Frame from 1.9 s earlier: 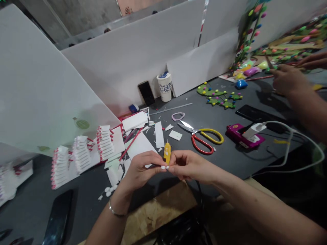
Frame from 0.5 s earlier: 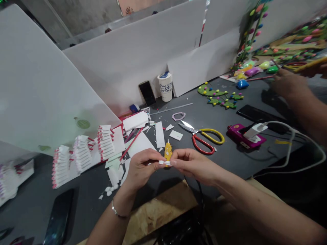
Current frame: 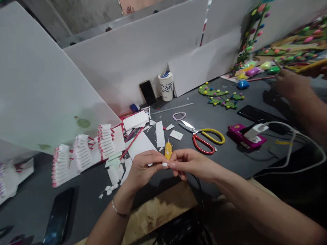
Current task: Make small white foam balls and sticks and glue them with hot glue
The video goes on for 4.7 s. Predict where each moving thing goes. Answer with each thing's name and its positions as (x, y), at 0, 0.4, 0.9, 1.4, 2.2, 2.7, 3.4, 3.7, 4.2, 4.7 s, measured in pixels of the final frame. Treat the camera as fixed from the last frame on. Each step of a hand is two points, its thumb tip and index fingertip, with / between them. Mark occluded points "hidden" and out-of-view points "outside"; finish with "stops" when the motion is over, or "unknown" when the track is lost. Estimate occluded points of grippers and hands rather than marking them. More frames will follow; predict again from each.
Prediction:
left hand: (168, 165)/(169, 165) (163, 164)/(169, 160) (169, 166)/(172, 158) (170, 169)/(169, 166) (166, 169)/(169, 165) (165, 170)/(171, 164) (167, 164)/(171, 158) (166, 161)/(169, 157) (170, 162)/(171, 158) (169, 161)/(167, 158)
right hand: (168, 166)/(171, 169) (168, 164)/(170, 168) (166, 163)/(172, 167) (167, 168)/(171, 170) (166, 167)/(168, 168) (167, 166)/(169, 167) (170, 162)/(169, 163) stops

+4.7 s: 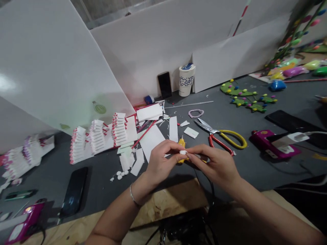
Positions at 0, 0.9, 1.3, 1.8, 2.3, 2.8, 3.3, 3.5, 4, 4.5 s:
left hand: (187, 155)/(184, 152) (190, 168)/(185, 152) (185, 158)/(192, 144) (182, 152)/(188, 148) (183, 152)/(185, 149) (189, 160)/(179, 154) (184, 155)/(190, 151) (183, 152)/(188, 150) (183, 152)/(184, 150) (184, 152)/(185, 149)

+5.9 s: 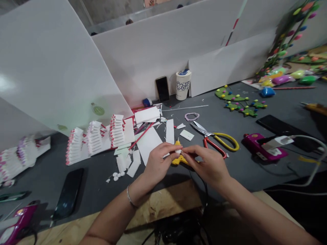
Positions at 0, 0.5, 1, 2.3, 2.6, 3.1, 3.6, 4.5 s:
small white foam ball: (178, 151) (172, 148) (145, 173) (145, 215) (148, 213) (151, 206) (151, 216) (159, 176)
left hand: (179, 154)/(184, 149) (175, 151)/(176, 148) (145, 174)/(147, 174) (146, 218)/(149, 208) (149, 218)/(152, 208) (150, 214)/(152, 203) (151, 226)/(155, 212) (162, 180)/(161, 176)
right hand: (185, 152)/(183, 155) (190, 148)/(189, 148) (193, 146)/(192, 141) (150, 215)/(151, 212) (151, 220)/(154, 214) (156, 210)/(155, 211) (157, 214)/(161, 215) (164, 179)/(160, 180)

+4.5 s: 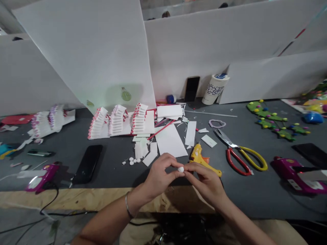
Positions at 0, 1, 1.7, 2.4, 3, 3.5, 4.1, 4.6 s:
small white foam ball: (181, 169) (181, 163) (183, 163) (175, 157) (175, 156) (175, 157) stops
yellow hot glue gun: (200, 159) (200, 159) (200, 159) (199, 159) (218, 157) (200, 176) stops
left hand: (185, 174)/(183, 169) (185, 166)/(183, 164) (183, 165)/(182, 165) (176, 158)/(175, 159) (175, 157)/(174, 158) (175, 157)/(175, 158) stops
right hand: (185, 173)/(181, 173) (186, 165)/(183, 169) (189, 166)/(186, 167) (203, 167)/(203, 157) (213, 165)/(212, 159) (197, 182)/(200, 184) (195, 182)/(202, 184) (195, 181)/(205, 188)

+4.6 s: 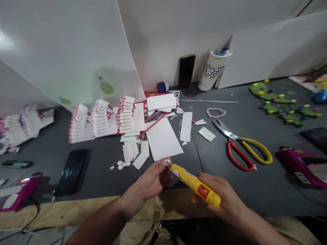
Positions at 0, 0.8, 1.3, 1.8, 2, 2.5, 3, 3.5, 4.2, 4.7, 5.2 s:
small white foam ball: (168, 162) (169, 163) (168, 161) (169, 161) (171, 166) (181, 174) (181, 176) (182, 178) (181, 177) (182, 180) (175, 172)
yellow hot glue gun: (196, 185) (196, 186) (208, 193) (205, 153) (201, 154) (204, 156) stops
left hand: (167, 163)/(168, 164) (167, 163)/(169, 165) (167, 161)/(168, 165) (168, 163)/(168, 163) (171, 167)/(172, 168) (181, 177)/(180, 175) (183, 182)/(179, 178) (183, 183)/(180, 179) (182, 182)/(179, 180) (184, 185)/(179, 178) (176, 174)/(177, 171)
right hand: (190, 193)/(202, 198) (191, 195)/(201, 199) (195, 202)/(205, 199) (202, 160)/(209, 155) (204, 164)/(205, 154) (186, 175)/(185, 178) (185, 176)/(184, 181) (187, 174)/(184, 180) (185, 175)/(184, 183) (187, 177)/(187, 176) (198, 171)/(198, 174)

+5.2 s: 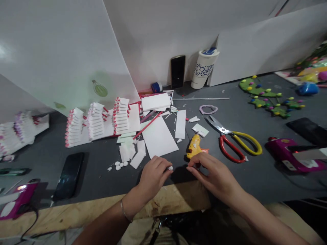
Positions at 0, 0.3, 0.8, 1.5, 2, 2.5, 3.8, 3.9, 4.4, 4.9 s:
small white foam ball: (170, 168) (169, 168) (114, 180) (116, 179) (115, 173) (115, 173) (115, 173) (115, 173) (115, 173) hidden
small white foam ball: (118, 167) (118, 167) (118, 167) (118, 167) (118, 167) (121, 168) (173, 179) (173, 180) (108, 167) hidden
left hand: (172, 171)/(173, 168) (171, 170)/(174, 167) (118, 180)/(120, 176) (121, 178)/(118, 176) (120, 176)/(120, 172) (122, 171)/(124, 165) (176, 179)/(175, 173) (176, 182)/(176, 176) (109, 167)/(114, 166) (124, 169)/(129, 165)
right hand: (191, 166)/(191, 169) (192, 165)/(191, 168) (190, 174)/(189, 174) (188, 185)/(187, 182) (184, 186)/(184, 184) (184, 187)/(184, 185) (180, 176)/(178, 173) (181, 180)/(180, 184) (183, 176)/(185, 177) (183, 178)/(182, 178)

